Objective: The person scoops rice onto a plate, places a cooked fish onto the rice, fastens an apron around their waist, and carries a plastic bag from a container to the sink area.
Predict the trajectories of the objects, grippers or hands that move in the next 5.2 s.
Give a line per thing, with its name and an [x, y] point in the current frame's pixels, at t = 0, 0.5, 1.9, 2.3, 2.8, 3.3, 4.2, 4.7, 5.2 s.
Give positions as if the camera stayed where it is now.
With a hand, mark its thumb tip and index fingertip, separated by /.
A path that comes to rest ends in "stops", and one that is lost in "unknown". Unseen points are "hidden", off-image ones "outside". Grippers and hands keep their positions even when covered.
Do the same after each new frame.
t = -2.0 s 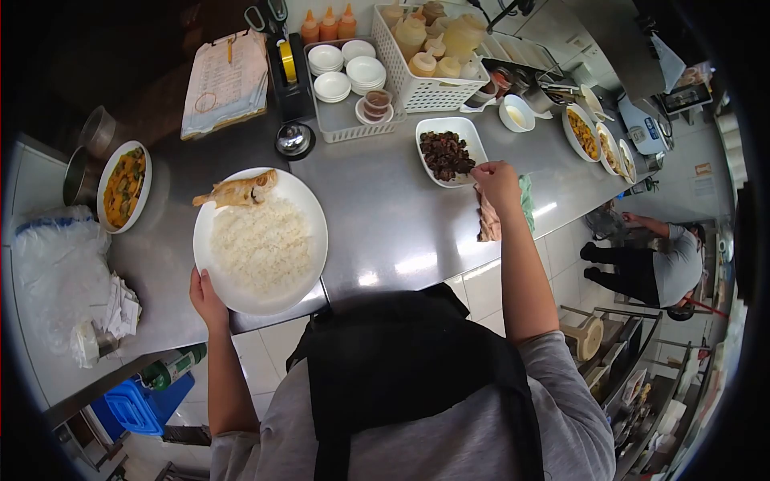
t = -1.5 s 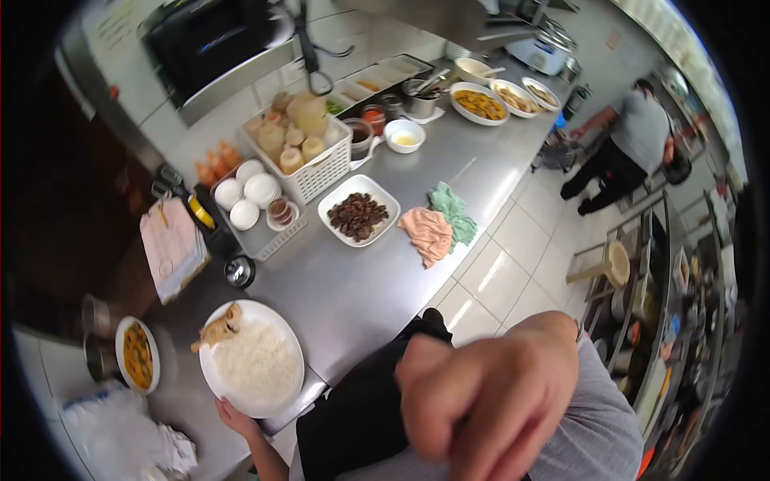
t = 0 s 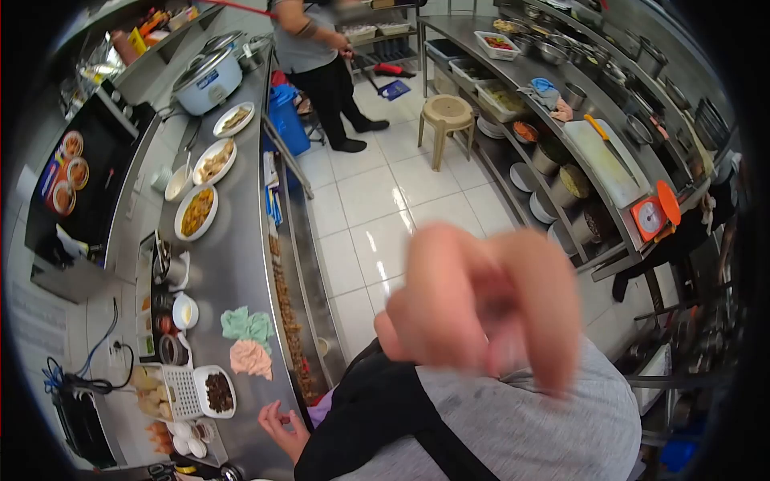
left hand: [291, 416]/[277, 404] [331, 346]/[329, 336] outside outside outside outside unknown
right hand: [537, 383]/[547, 357] [539, 147]/[516, 126] [247, 408]/[239, 403] [250, 392]/[242, 391] outside outside unknown

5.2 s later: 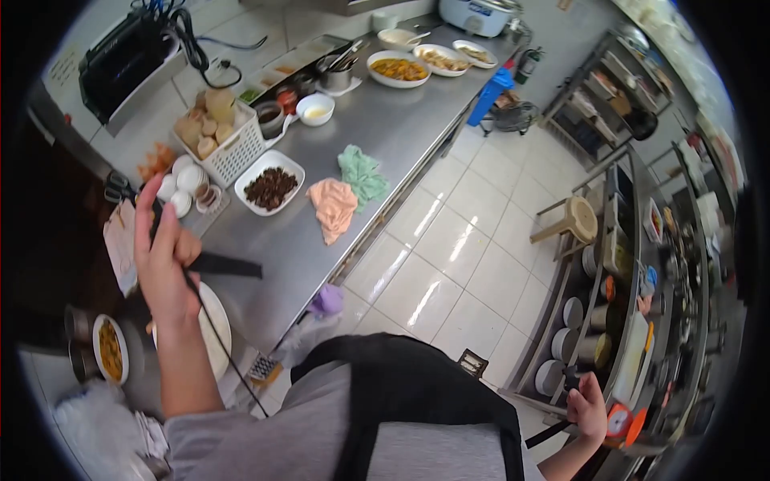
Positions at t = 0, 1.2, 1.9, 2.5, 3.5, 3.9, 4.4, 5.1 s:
left hand: [167, 203]/[163, 177] [477, 44]/[473, 37] [514, 40]/[523, 39] [520, 56]/[530, 56] [589, 189]/[597, 180] [554, 242]/[558, 239] [555, 255]/[558, 254] [553, 240]/[557, 241]
right hand: [570, 393]/[579, 388] [560, 400]/[566, 401] [566, 283]/[569, 289] [529, 239]/[530, 250] [538, 242]/[538, 251] [553, 240]/[551, 244] [556, 257]/[550, 258] [560, 247]/[554, 251]

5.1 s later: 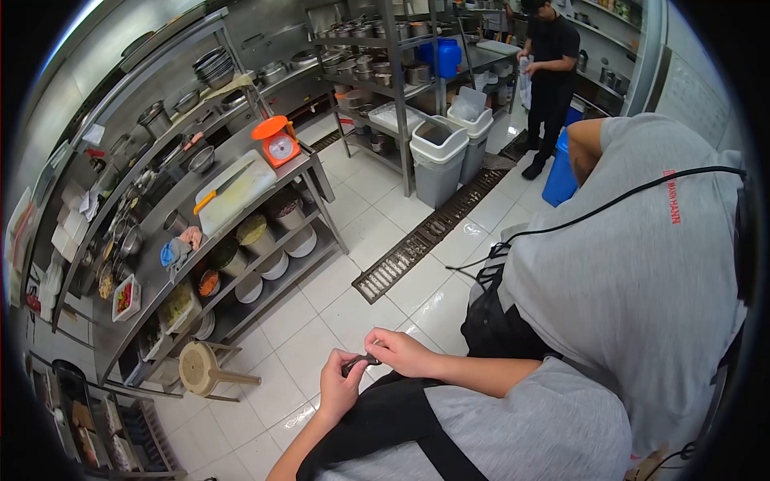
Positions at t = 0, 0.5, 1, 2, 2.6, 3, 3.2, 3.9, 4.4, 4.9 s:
left hand: [365, 361]/[355, 359] [322, 380]/[306, 374] [283, 359]/[280, 363] [272, 283]/[275, 293] [269, 309]/[275, 312] [286, 310]/[300, 307] [281, 302]/[302, 292] [359, 266]/[370, 264] [376, 237]/[377, 245] [471, 175]/[469, 178]
right hand: [368, 348]/[369, 349] [309, 363]/[311, 367] [293, 337]/[294, 346] [281, 269]/[285, 271] [284, 302]/[302, 306] [315, 309]/[326, 315] [375, 336]/[388, 342] [494, 355]/[500, 360] [563, 298]/[562, 299] [553, 243]/[552, 245]

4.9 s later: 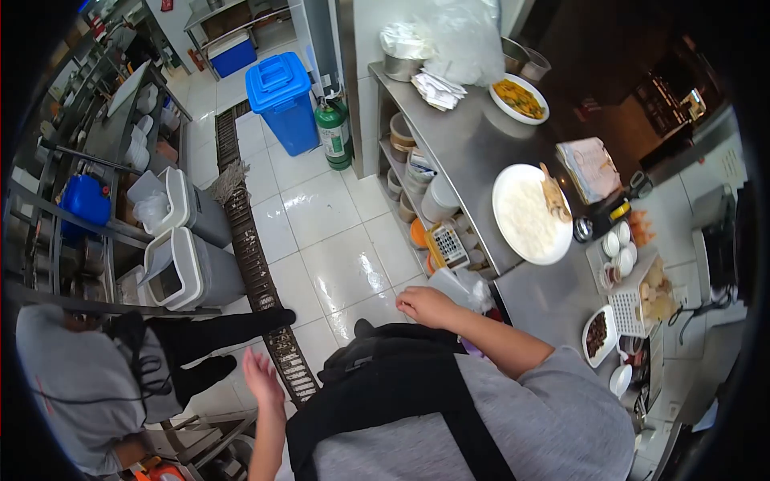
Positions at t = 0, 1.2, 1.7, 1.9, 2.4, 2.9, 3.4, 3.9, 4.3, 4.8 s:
translucent white plastic bag: [463, 36] [463, 36] [349, 23] [311, 25] [241, 38] [245, 27] [183, 27] [166, 31] [151, 31] [134, 41]
left hand: [250, 355]/[250, 348] [208, 250]/[202, 243] [201, 126]/[202, 119] [188, 154]/[188, 151] [164, 167]/[164, 167] [186, 47]/[190, 48] [175, 29]/[177, 30] [158, 37]/[157, 38] [149, 35]/[147, 35] [135, 39]/[135, 38]

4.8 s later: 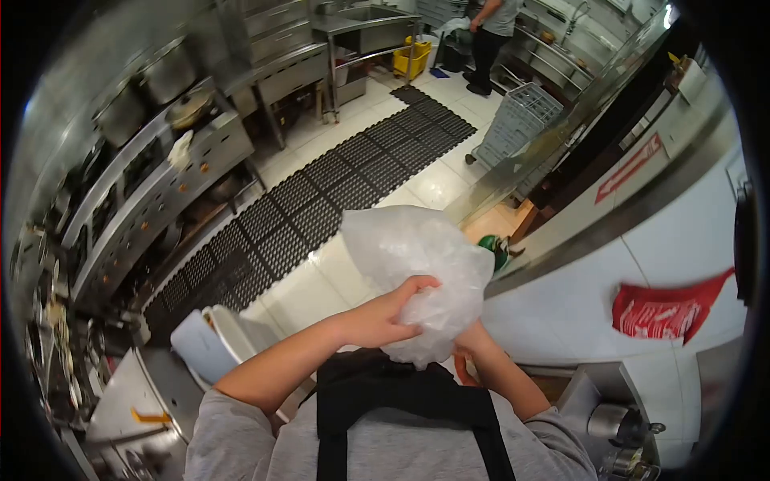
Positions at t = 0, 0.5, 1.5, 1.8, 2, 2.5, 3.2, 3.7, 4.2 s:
translucent white plastic bag: [421, 274] [415, 117] [446, 27] [436, 19] [441, 16] [441, 9] [467, 12] [461, 35] [458, 18]
left hand: [417, 328]/[437, 285] [383, 118]/[382, 118] [444, 19]/[452, 28] [439, 12]/[445, 19] [440, 9]/[445, 15] [440, 5]/[439, 8] [409, 15]/[401, 10] [405, 16]/[397, 12] [435, 22]/[429, 17]
right hand: [424, 320]/[424, 289] [430, 121]/[421, 109] [450, 29]/[448, 29] [444, 19]/[440, 21] [454, 15]/[452, 18] [452, 9]/[448, 11] [468, 16]/[472, 13] [460, 32]/[461, 31] [461, 21]/[461, 18]

